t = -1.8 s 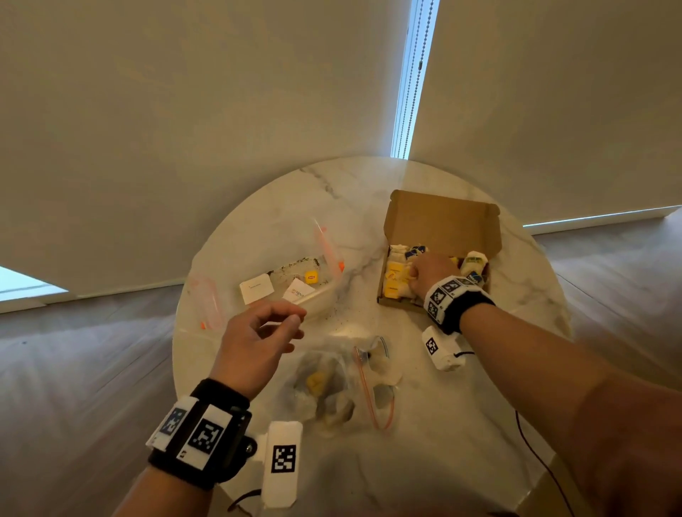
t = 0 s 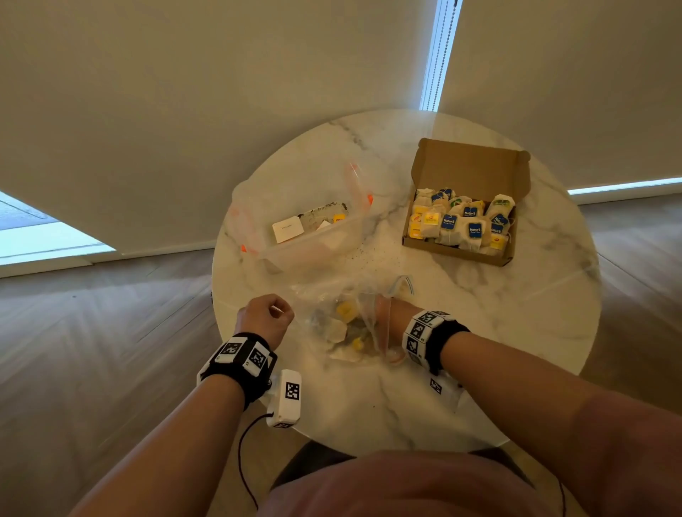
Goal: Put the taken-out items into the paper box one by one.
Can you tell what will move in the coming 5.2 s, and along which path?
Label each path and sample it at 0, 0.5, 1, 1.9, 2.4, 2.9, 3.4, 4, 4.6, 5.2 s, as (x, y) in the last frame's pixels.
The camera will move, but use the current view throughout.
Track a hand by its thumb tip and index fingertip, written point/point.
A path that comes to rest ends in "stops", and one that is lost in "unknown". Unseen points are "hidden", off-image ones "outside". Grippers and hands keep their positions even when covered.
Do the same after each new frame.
bunch of tea bags: hidden (415, 308) (430, 252) (404, 204) (380, 224) (378, 236) (373, 241) (370, 230) (375, 233) (380, 253)
tea bag with blue tag: hidden hidden hidden hidden hidden hidden hidden hidden (418, 230) (395, 254)
left hand: (292, 311)/(290, 316) (293, 311)/(292, 316) (376, 284)/(373, 257) (424, 252)/(423, 205) (382, 204)/(387, 198) (387, 223)/(400, 210) (363, 206)/(406, 216) (395, 240)/(396, 219) (382, 221)/(392, 215) (378, 213)/(407, 230)

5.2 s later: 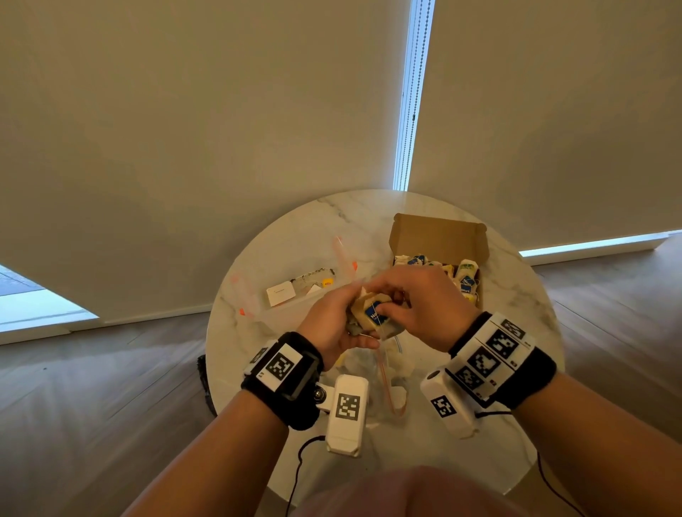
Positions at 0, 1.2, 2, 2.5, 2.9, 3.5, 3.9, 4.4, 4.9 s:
bunch of tea bags: (364, 313) (361, 309) (359, 296) (371, 291) (367, 292) (371, 291) (365, 302) stops
tea bag with blue tag: (377, 314) (373, 316) (417, 281) (467, 273) (465, 292) hidden hidden hidden hidden
beige tea bag: hidden hidden hidden hidden hidden hidden hidden (396, 275) (411, 266)
left hand: (361, 280)/(386, 294) (365, 294)/(378, 295) (357, 285)/(368, 286) (369, 280)/(380, 283) (364, 281)/(375, 284) (367, 275)/(380, 283) (377, 285)/(387, 292) (365, 310)/(374, 293) (360, 309)/(371, 290)
right hand: (376, 306)/(362, 288) (372, 310)/(364, 295) (422, 272)/(417, 263) (468, 267)/(466, 262) (465, 290)/(461, 283) (430, 271)/(429, 273) (370, 295)/(367, 282) (402, 274)/(398, 270) (420, 264)/(417, 253)

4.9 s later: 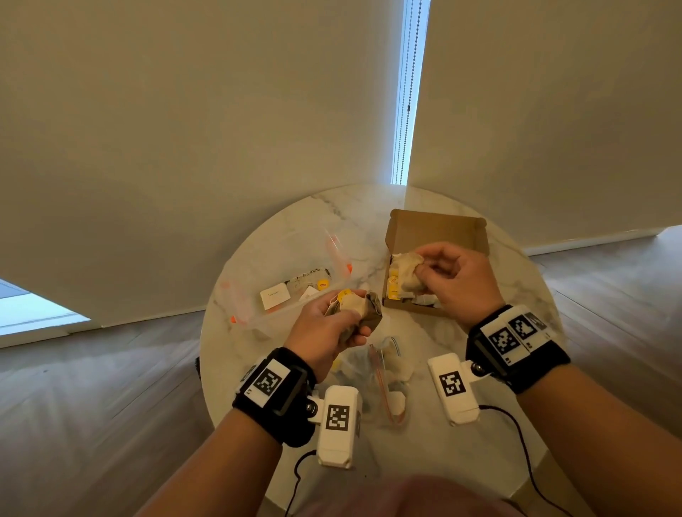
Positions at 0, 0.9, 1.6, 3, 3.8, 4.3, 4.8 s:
bunch of tea bags: (357, 310) (348, 299) (346, 294) (333, 287) (339, 288) (335, 306) (337, 308)
beige tea bag: (407, 272) (381, 300) (381, 308) (396, 281) hidden hidden hidden
tea bag with yellow tag: hidden hidden hidden hidden hidden (383, 279) (399, 294)
left hand: (354, 318)/(365, 298) (368, 299)/(366, 291) (362, 292)/(362, 284) (346, 283)/(353, 284) (339, 265)/(350, 268) (333, 314)/(338, 290) (335, 305)/(344, 295)
right hand: (416, 269)/(413, 258) (376, 291)/(373, 293) (387, 296)/(382, 291) (399, 278)/(395, 275) (339, 281)/(356, 286) (392, 272)/(389, 273) (408, 282)/(404, 277)

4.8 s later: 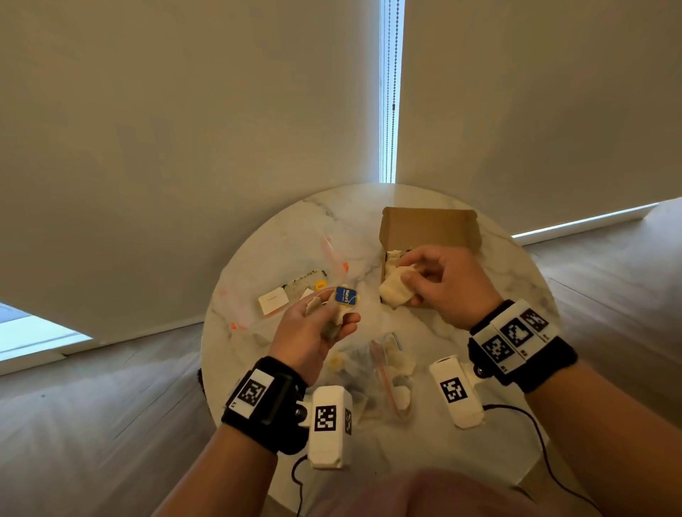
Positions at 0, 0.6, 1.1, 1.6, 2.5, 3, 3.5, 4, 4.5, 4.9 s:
bunch of tea bags: (337, 305) (336, 302) (339, 303) (334, 296) (342, 296) (336, 269) (333, 258) (340, 268) (345, 293) (342, 290)
tea bag with yellow tag: (396, 287) (387, 313) (372, 306) (373, 288) (376, 296) (381, 277) (381, 271) (384, 285) (385, 308) (380, 301)
left hand: (334, 302)/(342, 292) (354, 301)/(358, 290) (364, 299)/(362, 304) (358, 288)/(363, 291) (374, 287)/(378, 285) (366, 263)/(364, 264) (363, 253)/(364, 255) (370, 266)/(374, 267) (373, 291)/(375, 294) (367, 286)/(373, 289)
right hand: (404, 274)/(400, 269) (381, 300)/(381, 300) (381, 297)/(382, 290) (381, 284)/(384, 286) (378, 283)/(376, 283) (382, 318)/(378, 320) (389, 338)/(374, 332) (390, 307)/(383, 313) (380, 272)/(376, 270) (384, 287)/(380, 278)

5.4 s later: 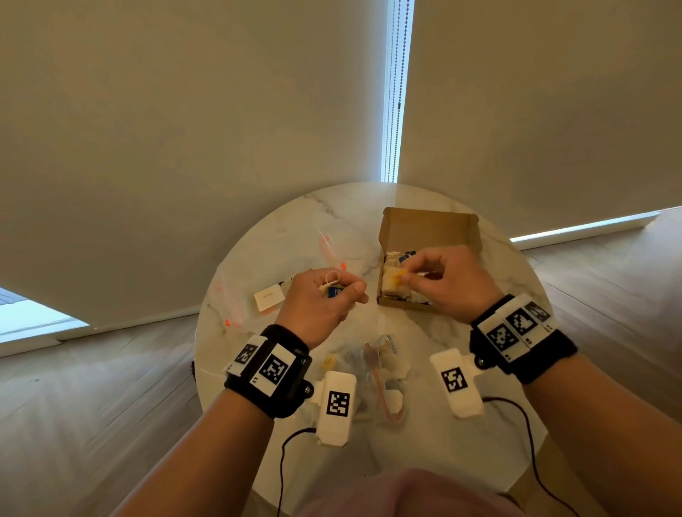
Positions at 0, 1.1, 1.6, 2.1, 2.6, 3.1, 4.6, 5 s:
bunch of tea bags: (332, 290) (335, 290) (341, 299) (346, 299) (324, 292) (320, 287) (339, 266) (342, 255)
tea bag with yellow tag: (395, 280) (419, 277) hidden hidden hidden hidden hidden hidden
tea bag with yellow tag: hidden hidden hidden hidden (376, 282) (395, 292) (386, 285) (383, 292)
left hand: (358, 282)/(364, 286) (322, 248)/(354, 274) (337, 286)/(342, 267) (340, 285)/(344, 268) (321, 285)/(333, 283) (317, 279)/(319, 269) (328, 253)/(332, 251) (331, 242)/(334, 240)
right hand: (399, 276)/(400, 275) (425, 280)/(414, 277) (338, 279)/(346, 290) (353, 290)/(357, 285) (385, 274)/(381, 268) (398, 288)/(396, 276) (386, 274)/(374, 279) (360, 294)/(357, 286)

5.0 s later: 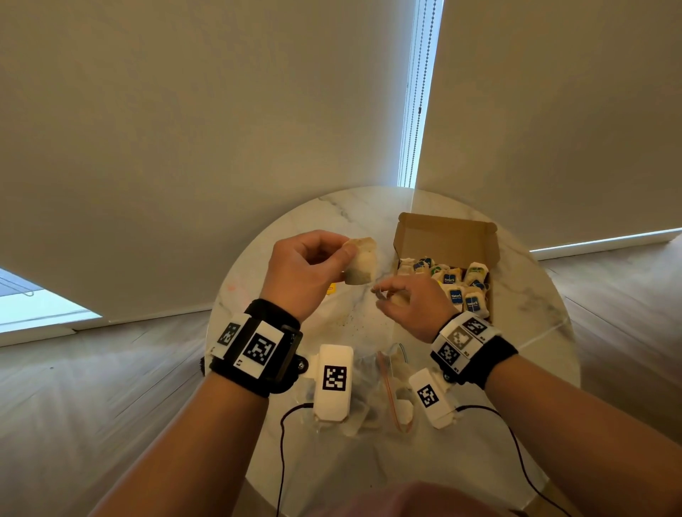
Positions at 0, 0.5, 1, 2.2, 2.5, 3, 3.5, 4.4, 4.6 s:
bunch of tea bags: (360, 261) (342, 255) (344, 252) (365, 317) (359, 310) (349, 304) (359, 294) (360, 282) (364, 282)
tea bag with yellow tag: (399, 300) (400, 309) hidden (398, 284) (404, 298) (397, 307) (379, 301) (368, 302) (371, 302)
left hand: (349, 247)/(353, 246) (334, 245)/(336, 246) (331, 243)/(336, 241) (355, 304)/(359, 307) (346, 290)/(357, 297) (343, 296)/(346, 294) (363, 288)/(364, 285) stops
right hand: (375, 301)/(372, 292) (372, 325)/(380, 295) (373, 329)/(367, 319) (365, 287)/(358, 283) (366, 305)/(358, 292) (394, 290)/(362, 273) (379, 289)/(380, 262) (366, 282)/(368, 276) (369, 281)/(371, 275)

